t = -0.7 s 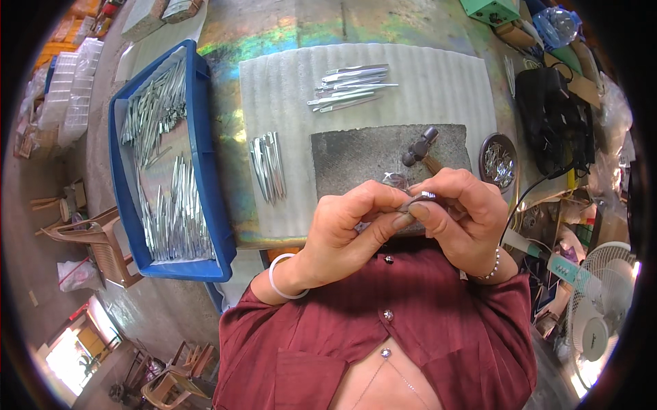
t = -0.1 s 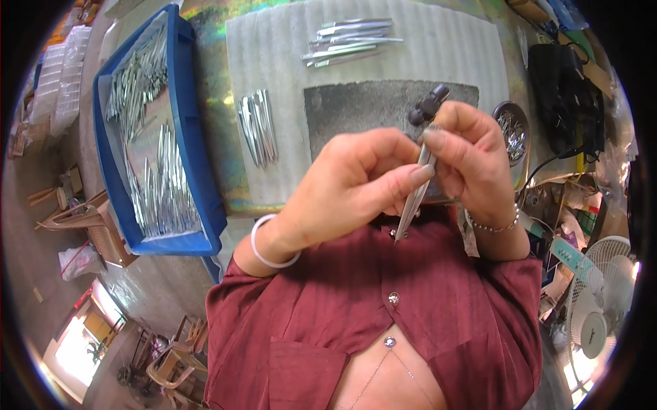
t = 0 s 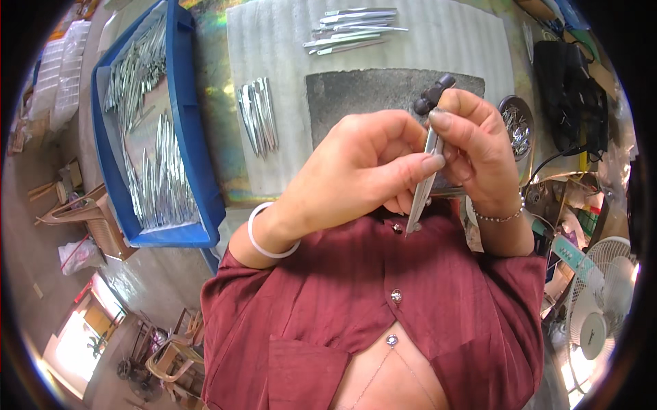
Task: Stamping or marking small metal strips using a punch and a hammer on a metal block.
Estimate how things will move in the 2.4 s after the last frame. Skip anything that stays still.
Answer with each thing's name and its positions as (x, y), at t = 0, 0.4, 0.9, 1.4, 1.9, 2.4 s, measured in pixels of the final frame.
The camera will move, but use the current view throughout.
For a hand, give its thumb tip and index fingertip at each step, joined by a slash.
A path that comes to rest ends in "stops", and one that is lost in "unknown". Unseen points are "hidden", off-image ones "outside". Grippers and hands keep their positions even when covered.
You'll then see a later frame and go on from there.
slender pointed metal strip: (423, 178) (428, 186) (433, 182) (491, 66) (476, 43) (476, 43)
slender pointed metal strip: hidden hidden hidden (382, 123) (404, 134) (398, 194)
left hand: (431, 159)/(426, 158) (445, 163)/(434, 163) (452, 159)/(441, 160) (388, 120)/(381, 105) (379, 125)/(376, 119) (397, 205)/(395, 194)
right hand: (440, 112)/(450, 134) (445, 116)/(452, 139) (454, 116)/(456, 136) (497, 28)/(494, 38) (443, 164)/(438, 128) (406, 168)/(395, 163)

